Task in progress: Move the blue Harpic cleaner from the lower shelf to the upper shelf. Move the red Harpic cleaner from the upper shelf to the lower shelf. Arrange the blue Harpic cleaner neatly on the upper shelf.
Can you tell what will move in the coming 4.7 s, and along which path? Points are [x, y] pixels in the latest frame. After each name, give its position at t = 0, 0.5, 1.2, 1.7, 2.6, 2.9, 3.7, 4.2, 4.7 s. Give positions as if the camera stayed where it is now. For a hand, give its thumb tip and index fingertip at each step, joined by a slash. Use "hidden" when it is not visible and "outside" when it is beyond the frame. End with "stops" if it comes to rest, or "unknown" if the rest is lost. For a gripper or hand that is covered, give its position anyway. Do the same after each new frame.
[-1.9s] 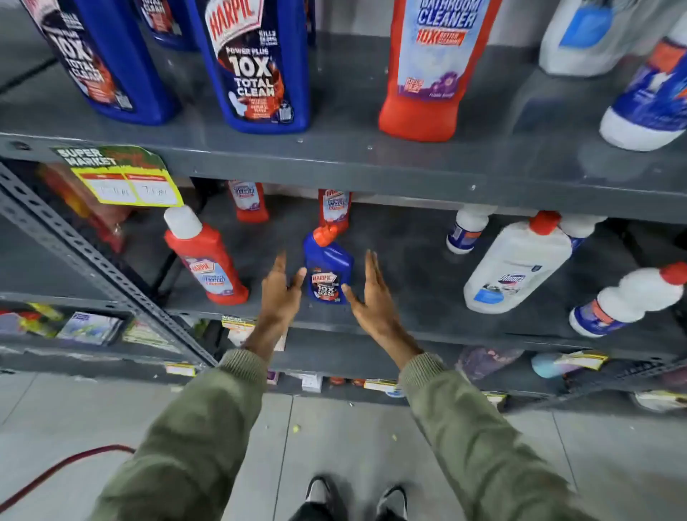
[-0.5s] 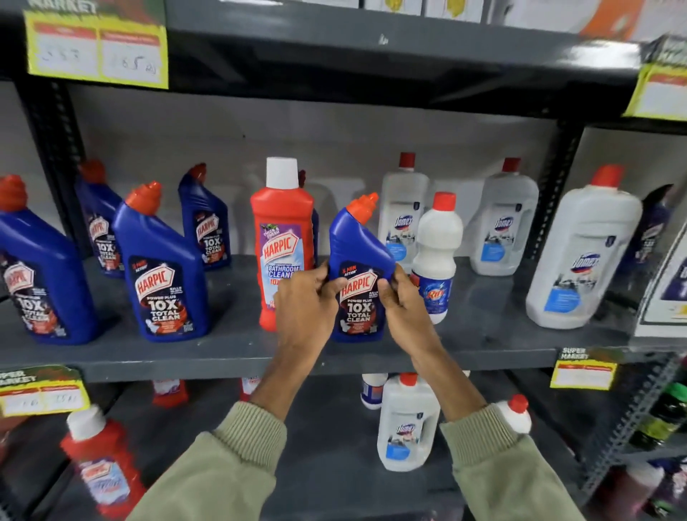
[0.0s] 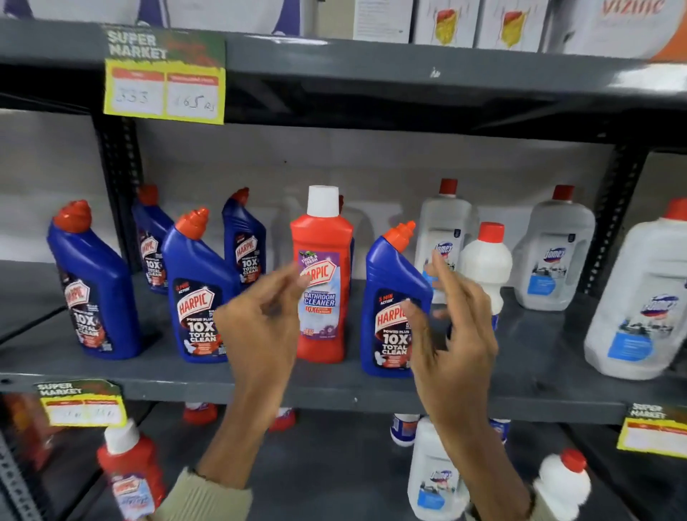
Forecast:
blue Harpic toilet cleaner bottle: [395, 306] [395, 306] [395, 306] [395, 306] [395, 306] [395, 306] [395, 306] [380, 300] [307, 291]
red Harpic bathroom cleaner bottle: [321, 279] [321, 276] [278, 410] [268, 480] [263, 470] [260, 473] [263, 454] stops
left hand: [308, 278]/[293, 259] [296, 277]/[305, 270] [236, 436]/[247, 403] [237, 495]/[246, 483] [241, 482]/[245, 461] [238, 474]/[230, 451] [366, 320]/[347, 290] [361, 328]/[359, 309] [287, 320]/[288, 306]
right hand: [404, 294]/[431, 254] [323, 286]/[349, 259] [288, 445]/[297, 415] [280, 502]/[287, 478] [264, 484]/[281, 454] [258, 487]/[282, 454] [421, 317]/[450, 287] [398, 328]/[402, 310] [328, 322]/[337, 298]

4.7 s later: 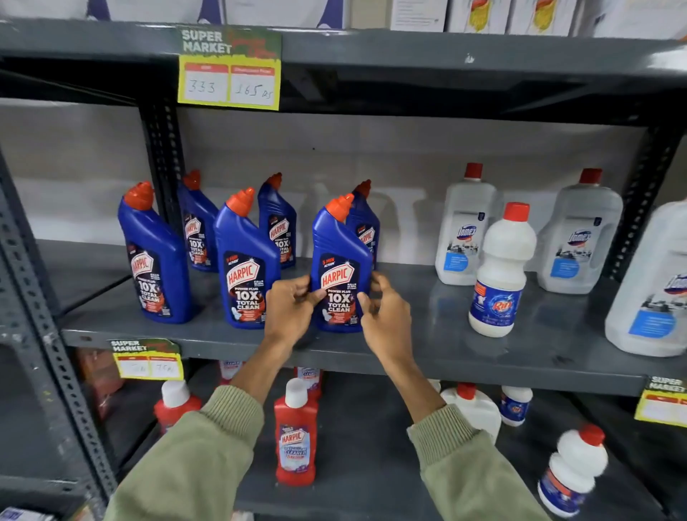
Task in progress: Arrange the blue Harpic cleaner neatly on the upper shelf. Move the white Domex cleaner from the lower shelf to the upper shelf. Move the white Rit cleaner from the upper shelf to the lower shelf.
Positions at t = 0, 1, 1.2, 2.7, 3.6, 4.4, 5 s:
large white Domex cleaner bottle: [472, 415] [472, 415] [472, 415] [545, 467] [596, 273] stops
small white Rit cleaner bottle: [502, 271] [502, 271] [502, 271] [502, 271] [502, 271] [502, 271] [472, 280]
left hand: [322, 293]/[323, 280] [414, 297]/[393, 260] [461, 311]/[443, 284] [530, 443]/[524, 408] [583, 228]/[584, 213] [521, 259]/[469, 229] [495, 277]/[481, 284]
right hand: [361, 294]/[368, 273] [431, 292]/[449, 270] [492, 301]/[496, 290] [569, 451]/[558, 419] [647, 242]/[627, 231] [631, 265]/[672, 227] [512, 283]/[514, 253]

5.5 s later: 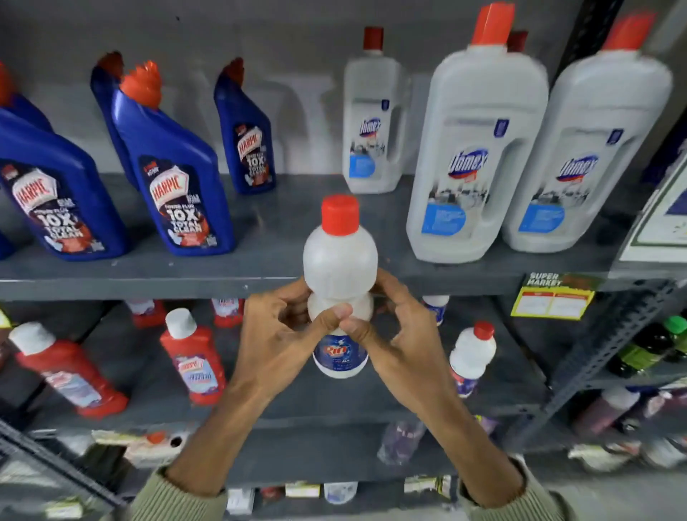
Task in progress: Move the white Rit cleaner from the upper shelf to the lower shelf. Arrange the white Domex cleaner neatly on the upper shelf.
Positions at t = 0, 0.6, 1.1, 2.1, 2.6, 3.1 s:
large white Domex cleaner bottle: [474, 148] [474, 148] [474, 148] [474, 148] [457, 160] [390, 156]
small white Rit cleaner bottle: [340, 288] [361, 355] [358, 357] [366, 362] stops
left hand: [348, 319]/[345, 286] [366, 372]/[363, 349] [356, 373]/[356, 349] [415, 183]/[394, 156] [427, 180]/[420, 160] [363, 174]/[362, 160]
right hand: [340, 326]/[350, 279] [369, 370]/[367, 344] [364, 369]/[365, 345] [532, 179]/[553, 149] [479, 190]/[478, 175] [419, 184]/[416, 173]

